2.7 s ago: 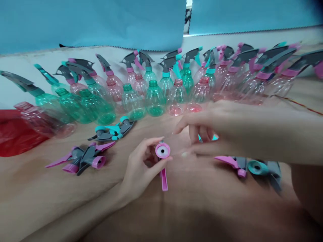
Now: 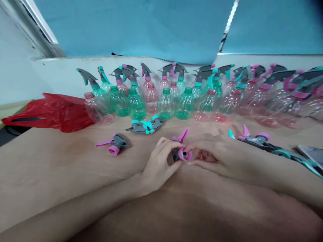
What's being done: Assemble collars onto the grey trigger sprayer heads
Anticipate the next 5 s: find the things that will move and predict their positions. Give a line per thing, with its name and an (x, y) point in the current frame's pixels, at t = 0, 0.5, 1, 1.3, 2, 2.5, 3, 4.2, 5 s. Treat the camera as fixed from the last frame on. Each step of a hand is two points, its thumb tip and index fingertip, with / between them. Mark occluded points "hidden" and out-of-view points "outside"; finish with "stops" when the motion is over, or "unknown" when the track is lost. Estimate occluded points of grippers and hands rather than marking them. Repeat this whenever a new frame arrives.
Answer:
grey sprayer head with pink collar: (181, 153) (199, 140) (199, 141) (200, 143) (200, 144) (199, 146) (197, 145) (199, 143) (201, 144)
left hand: (183, 159)/(184, 149) (199, 148)/(200, 139) (195, 148)/(202, 139) (194, 151)/(201, 144) (197, 150)/(200, 146) (194, 150)/(198, 151) (194, 150)/(196, 150) (200, 153)/(201, 146) (199, 155)/(201, 148)
right hand: (195, 163)/(190, 161) (216, 167)/(210, 158) (212, 155)/(214, 161) (205, 151)/(205, 154) (206, 158)/(203, 149) (198, 159)/(196, 152) (202, 154)/(196, 146) (209, 148)/(207, 155) (208, 149)/(203, 152)

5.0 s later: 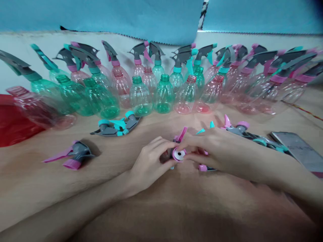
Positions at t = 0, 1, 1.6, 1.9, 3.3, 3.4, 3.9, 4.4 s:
left hand: (178, 159)/(180, 151) (179, 159)/(180, 152) (180, 158)/(180, 152) (181, 159)/(180, 152) (179, 158)/(181, 152) (179, 159)/(180, 156) (180, 159)/(185, 145) (178, 158)/(185, 145)
right hand: (187, 154)/(182, 156) (193, 154)/(187, 161) (186, 155)/(190, 158) (187, 153)/(188, 160) (192, 156)/(186, 160) (190, 155)/(184, 161) (202, 155)/(188, 159) (189, 153)/(181, 154)

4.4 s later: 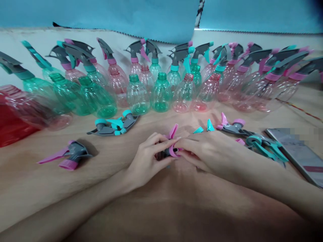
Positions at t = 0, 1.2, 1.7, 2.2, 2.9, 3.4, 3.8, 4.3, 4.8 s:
grey sprayer head with pink collar: (172, 151) hidden hidden hidden (235, 144) stops
grey sprayer head with pink collar: (75, 153) (75, 153) (75, 153) (75, 153) (75, 153) (76, 156) (76, 159) (100, 145) (100, 145)
grey sprayer head with teal collar: (128, 121) (128, 121) (128, 121) (128, 121) (138, 133) (142, 128) (151, 135) (211, 156) (184, 148)
grey sprayer head with teal collar: (103, 128) (103, 128) (103, 128) (103, 128) (110, 137) (113, 134) (115, 137) (115, 131) (115, 131)
left hand: (176, 156)/(182, 143) (235, 148)/(246, 137) (154, 126)/(153, 121) (92, 124)/(95, 123) (119, 145)/(120, 130) (101, 140)/(101, 129) (124, 142)/(118, 126) (206, 166)/(209, 166) (194, 154)/(192, 141)
right hand: (186, 151)/(179, 152) (244, 176)/(240, 164) (226, 164)/(227, 157) (155, 142)/(155, 133) (132, 151)/(138, 145) (138, 131)/(139, 122) (143, 137)/(146, 128) (209, 169)/(206, 153) (200, 145)/(192, 136)

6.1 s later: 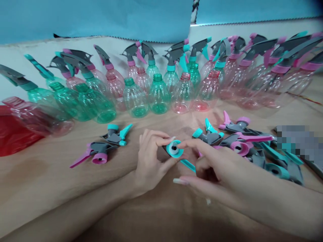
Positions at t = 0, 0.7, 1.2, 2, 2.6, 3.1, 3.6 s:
grey sprayer head with teal collar: (174, 149) (173, 148) (176, 152) (182, 160) (179, 154) (182, 157) (182, 157)
left hand: (183, 152)/(172, 144) (179, 151)/(170, 146) (180, 155)/(172, 150) (184, 162)/(180, 156) (187, 161)/(179, 151) (194, 168)/(182, 152) (193, 168)/(183, 153)
right hand: (182, 179)/(177, 158) (179, 187)/(170, 153) (179, 181)/(177, 157) (184, 168)/(186, 161) (186, 164)/(191, 168) (193, 156)/(195, 166) (193, 163)/(192, 174)

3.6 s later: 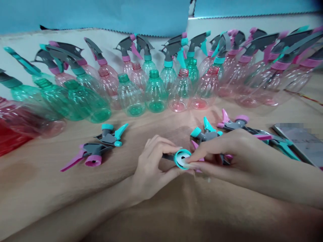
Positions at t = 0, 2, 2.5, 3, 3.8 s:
grey sprayer head with teal collar: (181, 159) (186, 166) (184, 163) (177, 161) (233, 132)
left hand: (192, 170)/(181, 155) (190, 171)/(186, 160) (184, 164)/(185, 157) (186, 164)/(181, 156) (181, 159)/(174, 144)

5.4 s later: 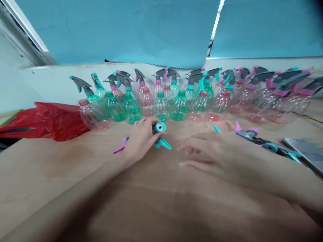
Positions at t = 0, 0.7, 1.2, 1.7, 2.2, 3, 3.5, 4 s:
grey sprayer head with teal collar: (158, 130) (170, 157) (170, 160) (172, 160) (175, 163) (176, 158) (176, 160) (177, 161)
left hand: (163, 133)/(160, 126) (177, 162)/(171, 154) (179, 168)/(172, 160) (178, 168)/(172, 159) (181, 172)/(177, 163) (187, 172)/(179, 155) (187, 173)/(179, 157) (187, 176)/(179, 161)
right hand: (186, 154)/(184, 151) (182, 168)/(175, 166) (177, 172)/(168, 170) (178, 167)/(176, 161) (180, 171)/(180, 168) (188, 158)/(191, 167) (185, 164)/(185, 166) (179, 172)/(186, 162)

